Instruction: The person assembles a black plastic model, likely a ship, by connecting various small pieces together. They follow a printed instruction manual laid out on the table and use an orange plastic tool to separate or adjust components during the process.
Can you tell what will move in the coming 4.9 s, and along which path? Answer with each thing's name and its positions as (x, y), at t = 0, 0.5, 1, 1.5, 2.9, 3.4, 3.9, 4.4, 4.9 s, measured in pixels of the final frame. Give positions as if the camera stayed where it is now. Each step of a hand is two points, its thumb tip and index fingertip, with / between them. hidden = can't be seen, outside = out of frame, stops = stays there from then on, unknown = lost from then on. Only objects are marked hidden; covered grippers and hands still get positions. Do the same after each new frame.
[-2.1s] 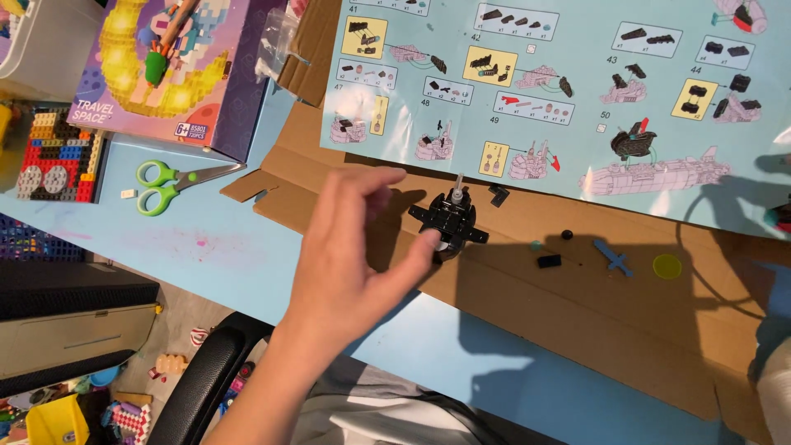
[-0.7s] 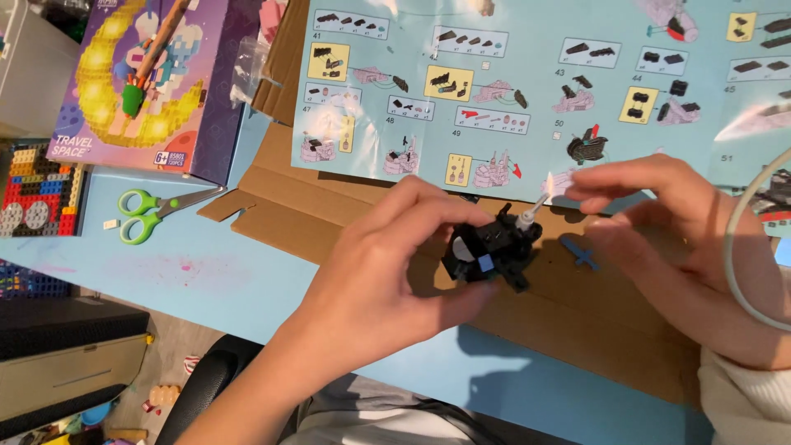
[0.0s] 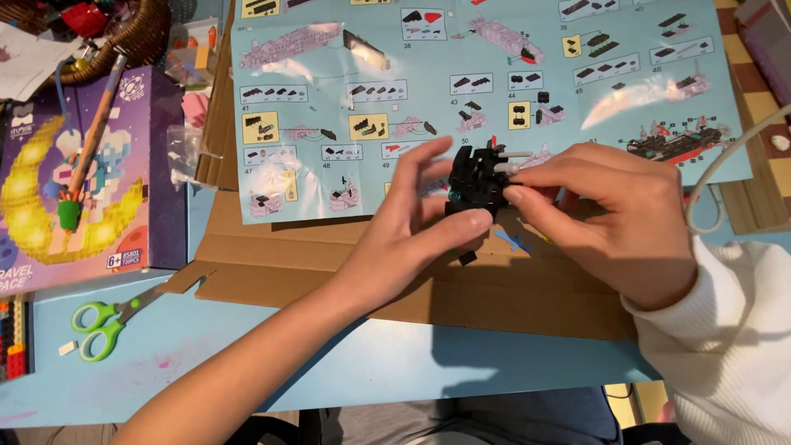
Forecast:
black brick model assembly: (476, 180) (447, 204) (443, 193) (446, 193) (429, 189) (443, 196) (457, 196) stops
small black brick with gray masts: (501, 157) (470, 190) (464, 180) (466, 184) (443, 173) (465, 180) (478, 171) stops
left hand: (480, 220)/(458, 153) (462, 217)/(465, 207) (457, 208)/(462, 201) (458, 212)/(459, 177) (440, 205)/(444, 170) (473, 226)/(432, 168) (474, 225)/(456, 158) (471, 227)/(459, 161) (478, 229)/(459, 161)
right hand: (514, 187)/(513, 184) (477, 205)/(479, 211) (474, 193)/(472, 189) (473, 196)/(478, 188) (491, 205)/(498, 229) (477, 207)/(473, 190) (483, 192)/(480, 182) (488, 194)/(480, 194) (487, 197)/(483, 187)

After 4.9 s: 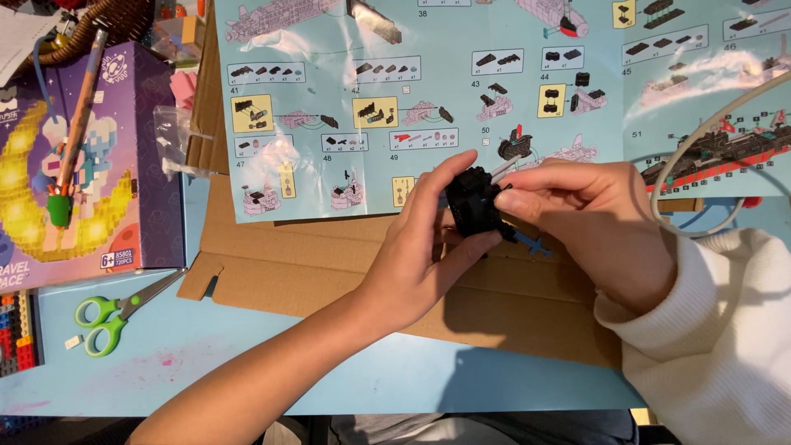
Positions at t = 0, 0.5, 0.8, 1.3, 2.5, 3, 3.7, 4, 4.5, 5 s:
black brick model assembly: (473, 203) (477, 209) (481, 215) (485, 224) (440, 182) (472, 191) (478, 190) (480, 191) (487, 193) (489, 201)
small black brick with gray masts: (498, 172) (504, 182) (508, 188) (514, 199) (454, 158) (503, 177) (509, 180) (511, 180) (521, 179) (526, 189)
left hand: (491, 237)/(473, 159) (489, 244)/(473, 159) (487, 245)/(480, 166) (482, 257)/(490, 174) (425, 205)/(466, 156) (467, 225)/(466, 156) (474, 225)/(471, 155) (476, 224)/(473, 153) (488, 232)/(474, 146) (490, 238)/(485, 153)
right hand: (503, 198)/(499, 184) (503, 211)/(505, 196) (507, 216)/(509, 203) (513, 217)/(505, 200) (503, 204)/(489, 198) (495, 211)/(493, 201) (499, 213)/(492, 209) (501, 213)/(498, 211) (511, 215)/(537, 217) (516, 220)/(500, 213)

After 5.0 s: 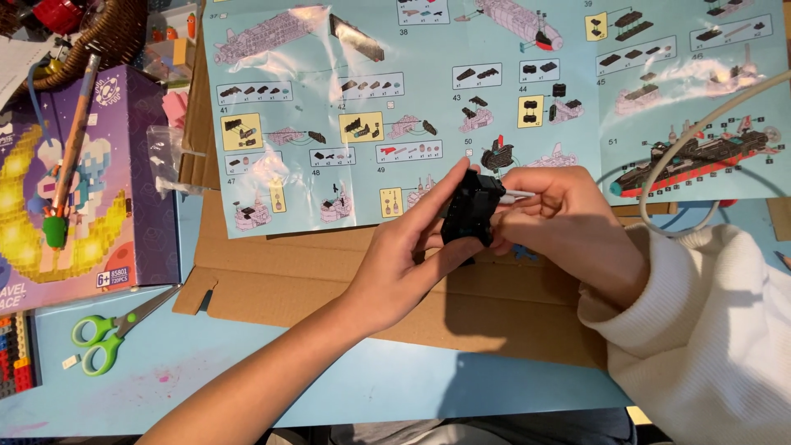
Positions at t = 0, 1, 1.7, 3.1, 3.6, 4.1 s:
black brick model assembly: (472, 209) (424, 178) (457, 185) (475, 199) (479, 202) (482, 202)
small black brick with gray masts: (507, 197) (436, 154) (488, 175) (513, 188) (516, 194) (519, 197)
left hand: (473, 245)/(465, 163) (407, 199)/(442, 175) (447, 218)/(444, 154) (466, 234)/(461, 164) (472, 234)/(468, 165) (474, 234)/(471, 166)
right hand: (500, 226)/(484, 220) (485, 225)/(460, 207) (484, 210)/(500, 223) (496, 218)/(488, 207) (492, 215)/(500, 211) (495, 216)/(503, 208)

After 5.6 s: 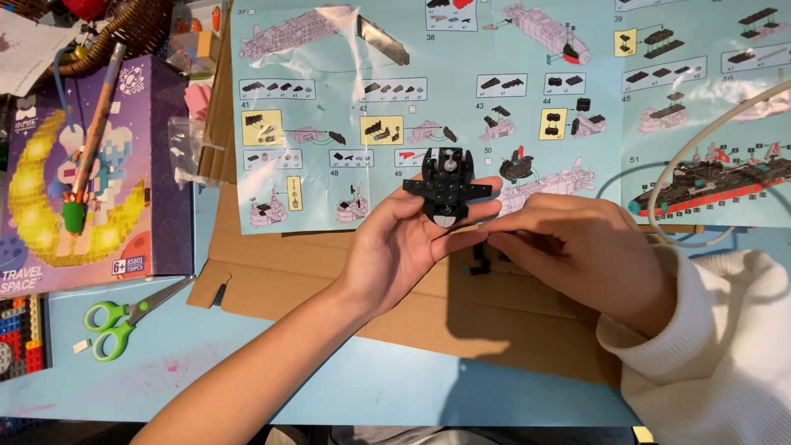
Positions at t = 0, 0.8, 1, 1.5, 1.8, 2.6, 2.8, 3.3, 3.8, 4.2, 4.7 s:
black brick model assembly: (446, 188) (454, 190) (464, 192) (484, 203) (489, 206) (479, 220) (479, 220) (486, 224) (488, 229) (481, 228) (490, 238)
small black brick with gray masts: (450, 163) (464, 165) (483, 172) (512, 184) (519, 188) (499, 216) (500, 218) (515, 230) (522, 229) (523, 233) (524, 236)
left hand: (425, 201)/(458, 182) (437, 207)/(465, 175) (448, 217)/(470, 177) (475, 236)/(470, 180) (480, 244)/(470, 187) (473, 231)/(487, 178) (478, 236)/(484, 179) (489, 259)/(487, 195) (495, 263)/(489, 201) (494, 260)/(489, 201) (500, 268)/(497, 208)
right hand: (505, 238)/(483, 229) (510, 231)/(497, 229) (515, 224)/(500, 214) (513, 222)/(507, 209) (511, 219)/(517, 223) (503, 237)/(511, 223) (503, 240)/(512, 220) (504, 242)/(506, 212) (510, 244)/(507, 204) (512, 238)/(498, 211) (514, 248)/(507, 226)

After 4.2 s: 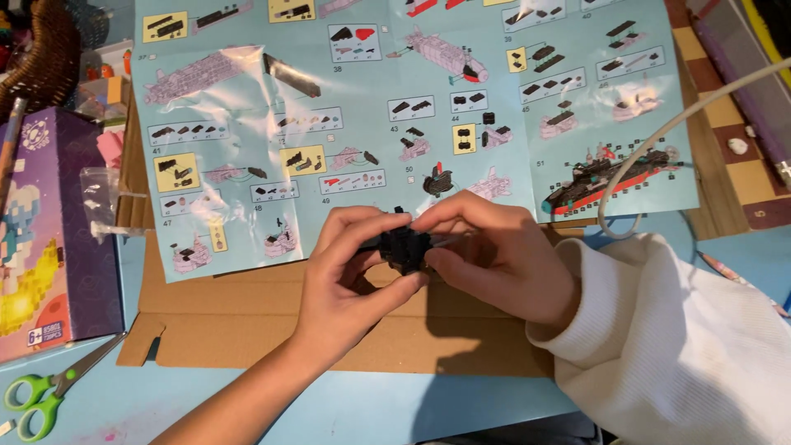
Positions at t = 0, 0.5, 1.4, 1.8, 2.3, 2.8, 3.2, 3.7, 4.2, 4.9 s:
black brick model assembly: (403, 247) (413, 255) (416, 258) (414, 256) (412, 259) (408, 263) (405, 269) (406, 269) (411, 264) (402, 253)
left hand: (421, 276)/(405, 221) (427, 283)/(416, 227) (421, 277)/(412, 229) (418, 276)/(410, 227) (428, 279)/(413, 229) (419, 283)/(414, 243) (418, 281)/(408, 252) (414, 280)/(408, 255) (423, 283)/(417, 249) (410, 274)/(405, 228)
right hand: (432, 254)/(417, 230) (437, 262)/(428, 242) (442, 270)/(427, 244) (439, 269)/(427, 240) (443, 273)/(427, 239) (426, 273)/(423, 243) (426, 272)/(414, 248) (423, 271)/(416, 254) (438, 262)/(425, 245) (428, 256)/(413, 225)

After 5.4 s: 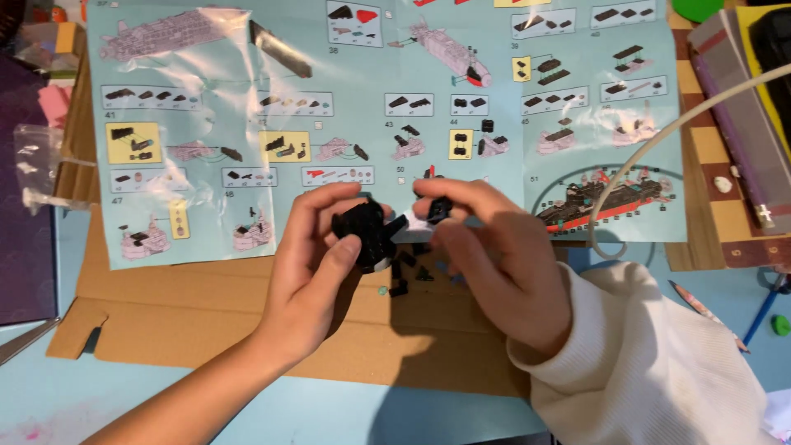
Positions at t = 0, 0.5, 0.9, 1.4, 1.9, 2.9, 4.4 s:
black brick model assembly: (367, 235) (359, 220) (359, 215) (392, 227) (397, 237) (408, 253) (406, 250)
small black brick with gray masts: (439, 210) (420, 242) (429, 262) (440, 290) (440, 290) (440, 290) hidden
left hand: (353, 240)/(356, 194) (331, 212)/(351, 183) (330, 219)/(350, 181) (396, 263)/(386, 189) (407, 272)/(395, 204) (415, 282)/(417, 220) (412, 267)/(413, 219)
right hand: (449, 224)/(420, 187) (420, 252)/(415, 234) (422, 248)/(421, 231) (426, 239)/(419, 219) (427, 234)/(416, 222) (437, 248)/(422, 236) (433, 242)/(422, 232)

